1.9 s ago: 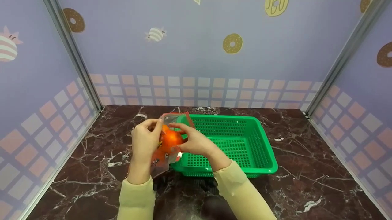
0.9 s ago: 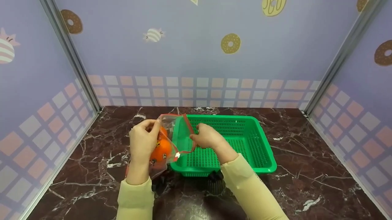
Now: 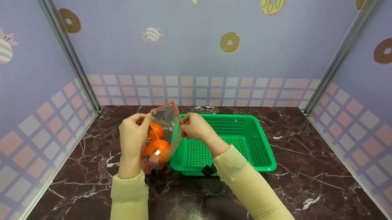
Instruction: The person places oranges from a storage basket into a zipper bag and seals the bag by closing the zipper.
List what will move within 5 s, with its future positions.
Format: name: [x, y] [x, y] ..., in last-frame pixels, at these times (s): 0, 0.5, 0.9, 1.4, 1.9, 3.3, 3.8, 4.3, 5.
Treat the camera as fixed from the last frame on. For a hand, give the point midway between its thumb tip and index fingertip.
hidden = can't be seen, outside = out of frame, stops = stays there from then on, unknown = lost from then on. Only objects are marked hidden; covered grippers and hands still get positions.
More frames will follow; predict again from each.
clear zipper bag with red seal: [160, 139] [151, 136] [153, 140] [154, 139] [141, 134] [135, 137] [139, 138] stops
orange: [158, 151] [151, 141] [154, 151] [151, 157] [132, 146] [119, 149] [125, 148] stops
left hand: [149, 114] [131, 103] [143, 111] [146, 140] [121, 107] [88, 116] [103, 114] [106, 113] [102, 113]
right hand: [178, 123] [162, 101] [161, 101] [161, 100] [169, 101] [156, 94] [115, 111] [110, 114] [115, 114]

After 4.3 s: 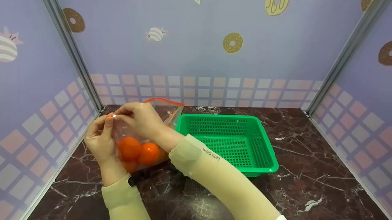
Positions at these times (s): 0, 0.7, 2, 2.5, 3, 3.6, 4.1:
clear zipper bag with red seal: [142, 138] [142, 139] [137, 139] [136, 139] stops
left hand: [109, 113] [105, 113] [95, 114] [94, 114] [92, 115] [90, 115] [87, 117]
right hand: [113, 114] [118, 113] [127, 113] [134, 111] [141, 110] [147, 109] [152, 108]

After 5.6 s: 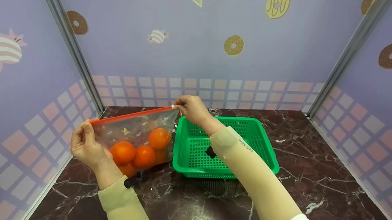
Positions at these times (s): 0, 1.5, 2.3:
clear zipper bag with red seal: [134, 141] [147, 143] [142, 140]
orange: [123, 152] [138, 149] hidden
left hand: [86, 118] [135, 112] [151, 117]
right hand: [171, 105] [144, 131] [154, 129]

